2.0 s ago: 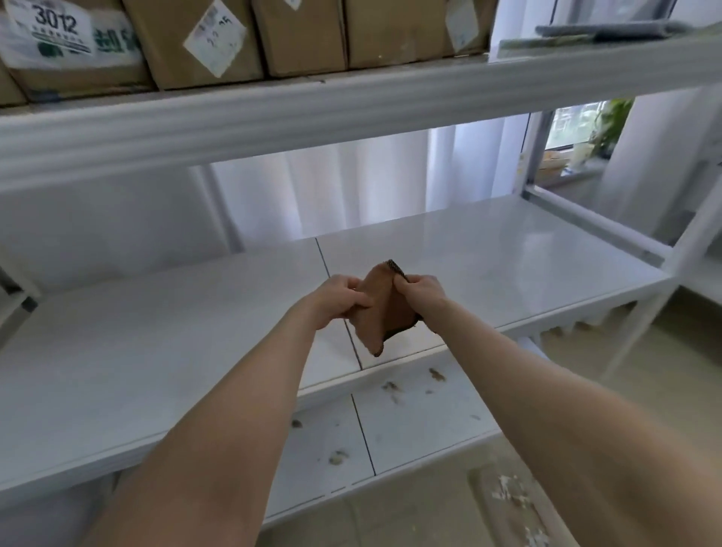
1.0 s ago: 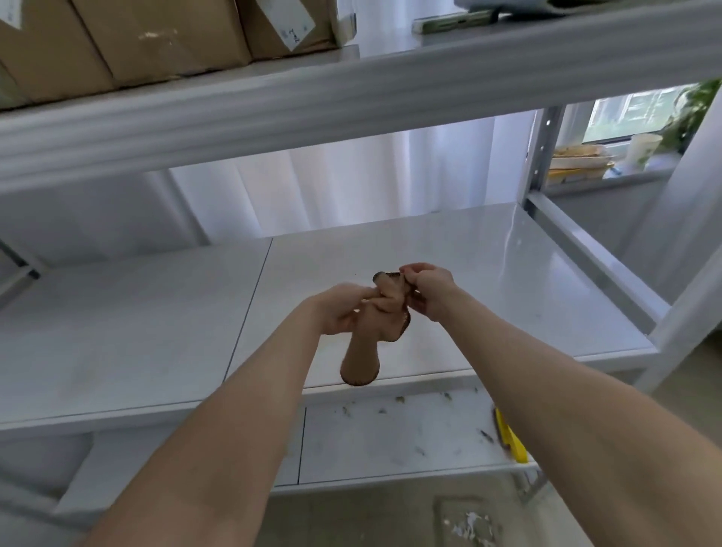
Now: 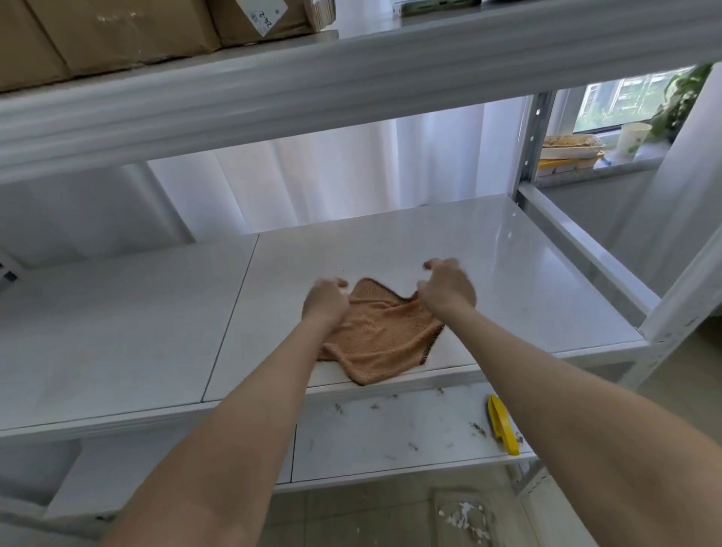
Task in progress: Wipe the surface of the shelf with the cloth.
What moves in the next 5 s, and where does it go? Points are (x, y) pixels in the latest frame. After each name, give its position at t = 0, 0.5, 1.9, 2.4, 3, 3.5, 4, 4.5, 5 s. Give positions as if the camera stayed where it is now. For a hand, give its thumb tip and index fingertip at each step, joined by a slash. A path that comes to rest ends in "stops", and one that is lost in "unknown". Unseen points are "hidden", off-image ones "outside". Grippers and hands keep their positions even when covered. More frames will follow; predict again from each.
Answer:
brown cloth with dark trim: (380, 332) (435, 298) (331, 313) (266, 348) (389, 338) (332, 345) (359, 337) (269, 364) (468, 330)
left hand: (347, 294)/(343, 285) (433, 318)/(434, 293) (326, 339)/(324, 307) (275, 380)/(265, 340) (388, 373)/(395, 343) (340, 369)/(325, 324) (353, 367)/(356, 329) (274, 409)/(272, 349) (476, 355)/(477, 317)
right hand: (423, 281)/(425, 268) (445, 306)/(456, 283) (332, 314)/(338, 299) (272, 368)/(272, 335) (392, 339)/(406, 321) (345, 355)/(338, 335) (374, 334)/(371, 320) (283, 376)/(276, 366) (486, 325)/(489, 313)

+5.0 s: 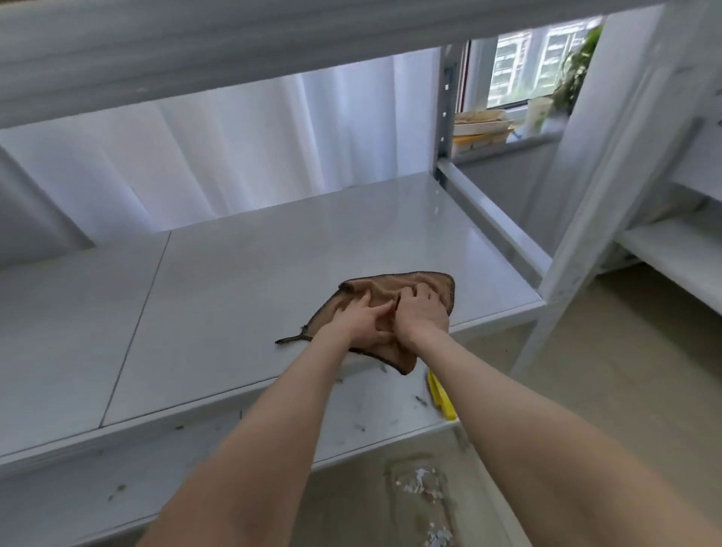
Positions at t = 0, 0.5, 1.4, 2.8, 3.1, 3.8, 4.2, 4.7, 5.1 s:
brown cloth with dark trim: (388, 310) (443, 278) (405, 274) (396, 246) (398, 274) (414, 289) (333, 327) (162, 382) (164, 378)
left hand: (396, 333)/(397, 296) (441, 297)/(444, 268) (408, 298)/(407, 265) unknown
right hand: (404, 303)/(408, 291) (453, 277)/(469, 259) (417, 279)/(421, 262) (417, 249)/(420, 247) (402, 261)/(416, 246) (433, 289)/(440, 285) (354, 351)/(344, 334) (186, 409)/(192, 366) (187, 377)/(190, 360)

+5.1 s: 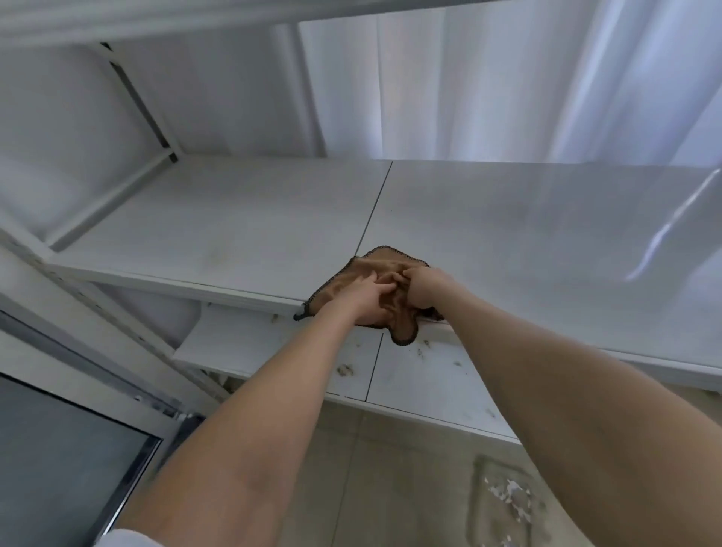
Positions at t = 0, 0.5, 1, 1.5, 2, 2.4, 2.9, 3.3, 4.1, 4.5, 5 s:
brown cloth with dark trim: (385, 289) (418, 270) (402, 218) (397, 205) (413, 247) (459, 268) (372, 275) (458, 284) (441, 273) (540, 312) (452, 267)
left hand: (395, 314)/(399, 280) (425, 288)/(417, 253) (402, 227)/(400, 205) (398, 218)/(397, 198) (410, 272)/(418, 252) (464, 291)/(464, 263) (383, 305)/(372, 263) (471, 320)/(470, 274) (446, 290)/(440, 255) (537, 333)/(554, 316) (435, 274)/(421, 250)
right hand: (407, 296)/(404, 283) (418, 271)/(425, 251) (401, 219)/(412, 198) (395, 208)/(401, 189) (420, 258)/(415, 246) (463, 268)/(470, 248) (378, 289)/(388, 262) (469, 274)/(477, 267) (453, 282)/(469, 264) (557, 293)/(557, 297) (481, 269)/(488, 252)

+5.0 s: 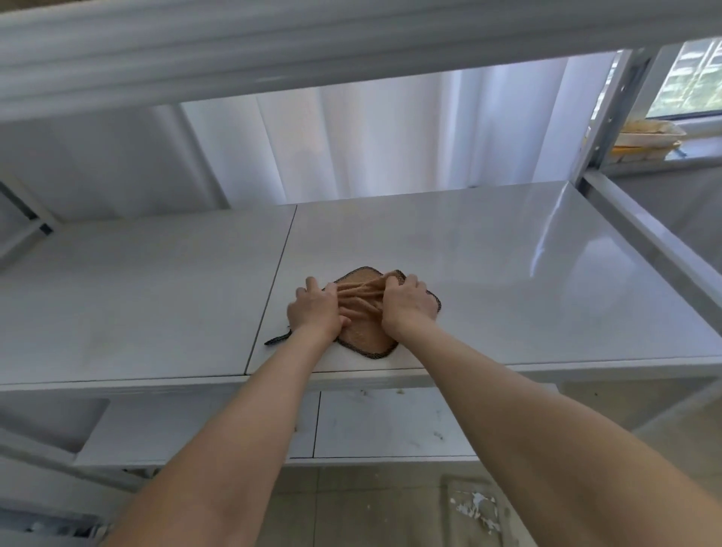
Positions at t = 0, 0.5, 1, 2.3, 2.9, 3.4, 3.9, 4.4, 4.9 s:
brown cloth with dark trim: (362, 308) (355, 264) (398, 218) (413, 305) (316, 343) (432, 352) (482, 343) (481, 321) (575, 313)
left hand: (348, 318)/(331, 295) (360, 278)/(334, 254) (390, 223)/(382, 209) (399, 346)/(403, 310) (314, 386)/(309, 349) (451, 378)/(436, 340) (474, 377)/(469, 326) (479, 343)/(461, 307) (568, 334)/(563, 306)
right hand: (388, 306)/(393, 286) (363, 271)/(367, 254) (408, 220)/(420, 205) (411, 334)/(427, 311) (311, 373)/(328, 340) (437, 383)/(438, 352) (530, 376)/(529, 369) (494, 336)/(514, 304) (605, 298)/(608, 285)

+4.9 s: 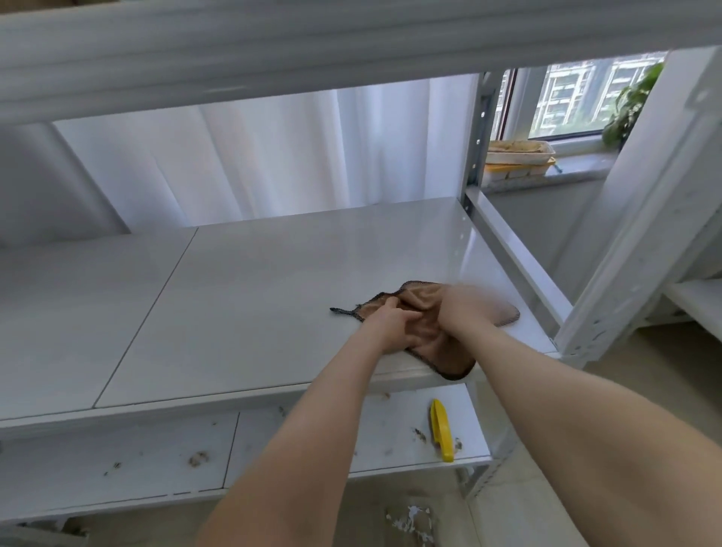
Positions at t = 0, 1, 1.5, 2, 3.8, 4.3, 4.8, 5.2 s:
brown cloth with dark trim: (431, 321) (410, 241) (321, 226) (419, 210) (339, 350) (170, 369) (224, 350) (283, 318)
left hand: (419, 342)/(422, 315) (403, 254)/(398, 243) (309, 236)/(304, 234) (413, 222)/(415, 213) (322, 379)/(337, 356) (159, 413)/(168, 373) (216, 377)/(221, 345) (278, 342)/(281, 316)
right hand: (453, 306)/(462, 294) (421, 247)/(432, 235) (315, 237)/(326, 226) (429, 217)/(443, 204) unknown

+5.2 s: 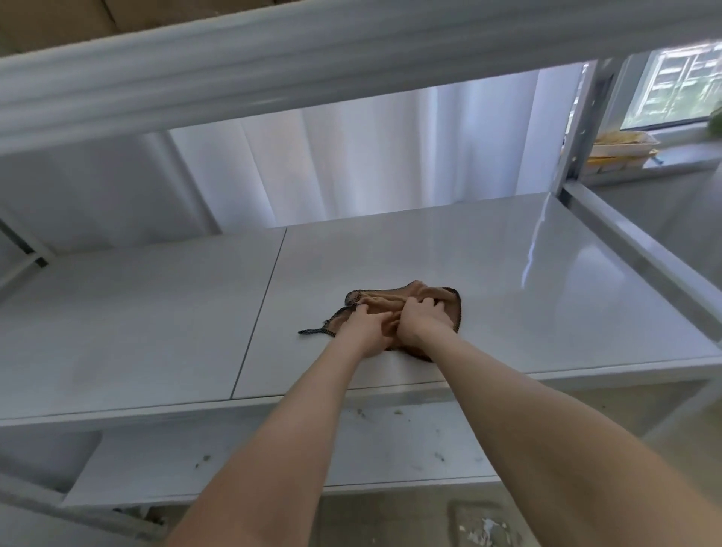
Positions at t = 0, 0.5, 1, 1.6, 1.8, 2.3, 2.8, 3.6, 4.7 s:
brown cloth with dark trim: (397, 315) (381, 248) (329, 228) (284, 279) (273, 314) (323, 367) (273, 373) (514, 339) (402, 352)
left hand: (396, 339)/(392, 313) (383, 266)/(380, 247) (327, 239)/(327, 227) (283, 299)/(276, 277) (270, 341)/(268, 313) (325, 400)/(322, 388) (256, 395)/(266, 390) (535, 384)/(520, 352) (398, 384)/(405, 352)
right hand: (399, 326)/(416, 297) (377, 256)/(398, 234) (327, 234)/(343, 215) (286, 291)/(288, 275) (285, 331)/(279, 310) (338, 384)/(345, 369) (274, 400)/(285, 369) (539, 372)/(530, 329) (409, 373)/(409, 357)

